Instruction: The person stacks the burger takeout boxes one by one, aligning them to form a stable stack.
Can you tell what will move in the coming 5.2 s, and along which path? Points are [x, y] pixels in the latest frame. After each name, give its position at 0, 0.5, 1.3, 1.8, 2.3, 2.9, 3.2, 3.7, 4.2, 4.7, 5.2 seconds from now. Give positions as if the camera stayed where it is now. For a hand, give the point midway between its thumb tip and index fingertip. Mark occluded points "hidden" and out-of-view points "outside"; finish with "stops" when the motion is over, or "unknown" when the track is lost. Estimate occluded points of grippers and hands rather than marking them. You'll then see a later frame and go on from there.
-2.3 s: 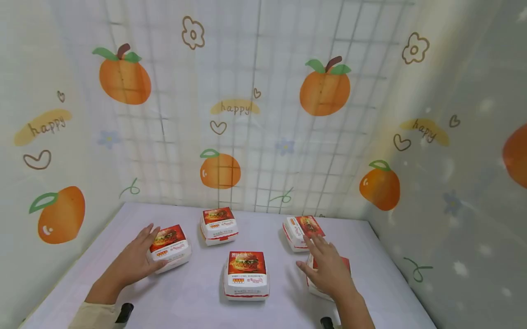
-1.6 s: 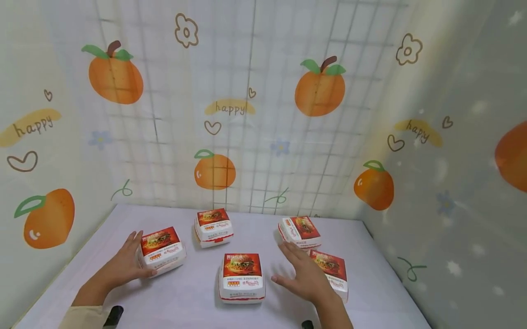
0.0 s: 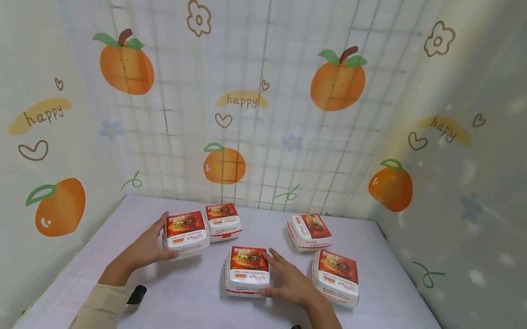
red and white burger box: [186, 233] [197, 230] [221, 234] [230, 237] [237, 240] [244, 244] [247, 247] stops
red and white burger box: [248, 271] [247, 267] [246, 282] stops
left hand: [196, 229] [205, 226] [228, 227] [237, 229] [244, 232] [251, 236] [253, 238] [255, 241] [256, 242] [255, 241] [245, 227]
right hand: [278, 266] [276, 263] [276, 253] [275, 246] [276, 243] [281, 249] [284, 251] [286, 256] [286, 256] [286, 257] [285, 248]

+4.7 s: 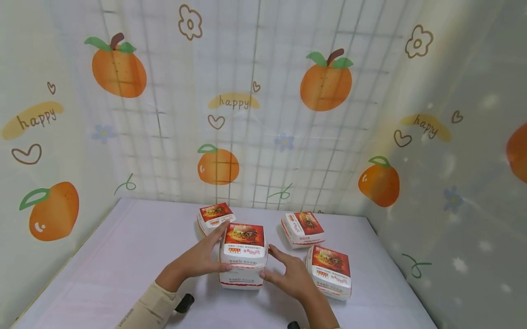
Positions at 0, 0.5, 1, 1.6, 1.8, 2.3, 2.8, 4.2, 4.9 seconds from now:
red and white burger box with red tab: [216, 218] [216, 218] [217, 219] [217, 219] [217, 219] [216, 219] [214, 221] [216, 204] [222, 196]
left hand: [249, 238] [240, 225] [228, 215] [228, 217] [229, 217] [228, 217] [226, 218] [225, 203] [230, 194]
right hand: [280, 253] [279, 244] [275, 242] stops

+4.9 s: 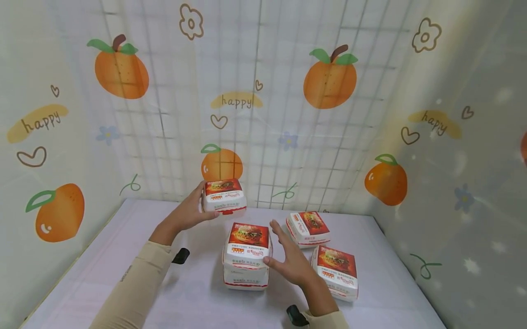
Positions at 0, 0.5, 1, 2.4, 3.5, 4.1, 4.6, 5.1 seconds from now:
red and white burger box with red tab: [224, 197] [232, 201] [242, 209] [249, 222] stops
left hand: [234, 195] [241, 197] [248, 203] [256, 215] [257, 220] [254, 221] unknown
right hand: [283, 234] [284, 230] [287, 223] [286, 228] [288, 232] [295, 232] [319, 232] [330, 254]

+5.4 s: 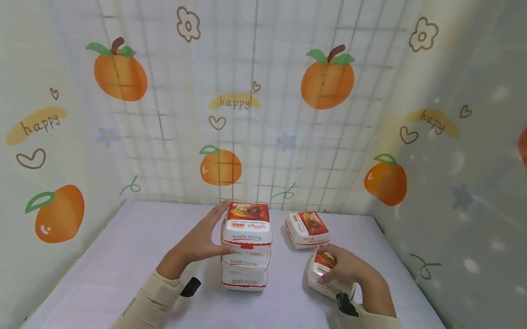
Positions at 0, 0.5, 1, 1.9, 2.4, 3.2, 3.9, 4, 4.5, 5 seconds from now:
red and white burger box: [330, 273] [312, 265] [311, 265] [306, 258] [300, 262] [302, 244] [307, 222] [306, 218] [294, 201] [274, 199]
left hand: [252, 222] [252, 220] [253, 220] [253, 220] [252, 220] [251, 217] [255, 214] [254, 214] [255, 210] [255, 205]
right hand: [331, 260] [321, 252] [332, 258] [329, 247] [325, 258] [328, 236] [335, 217] [335, 216] [324, 201] [306, 196]

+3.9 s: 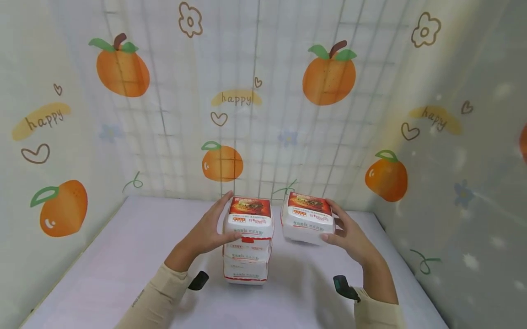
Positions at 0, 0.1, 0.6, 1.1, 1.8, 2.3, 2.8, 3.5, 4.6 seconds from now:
red and white burger box: [308, 218] [308, 214] [296, 197] [276, 194] [260, 194] [255, 196] stops
left hand: [256, 210] [256, 210] [257, 205] [257, 201] [256, 197] [253, 198] [251, 200] stops
right hand: [336, 213] [335, 212] [325, 197] [307, 192] [294, 189] [288, 192] stops

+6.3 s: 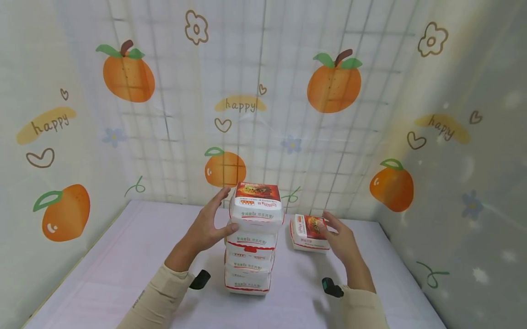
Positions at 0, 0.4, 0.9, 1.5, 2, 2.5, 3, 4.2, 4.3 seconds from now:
red and white burger box: [310, 232] [310, 232] [308, 231] [306, 231] [305, 231] [305, 232] [306, 232] [310, 201] [311, 196]
right hand: [334, 213] [333, 219] [323, 222] [322, 229] [327, 230] [326, 231] [329, 229] [335, 200] [336, 196]

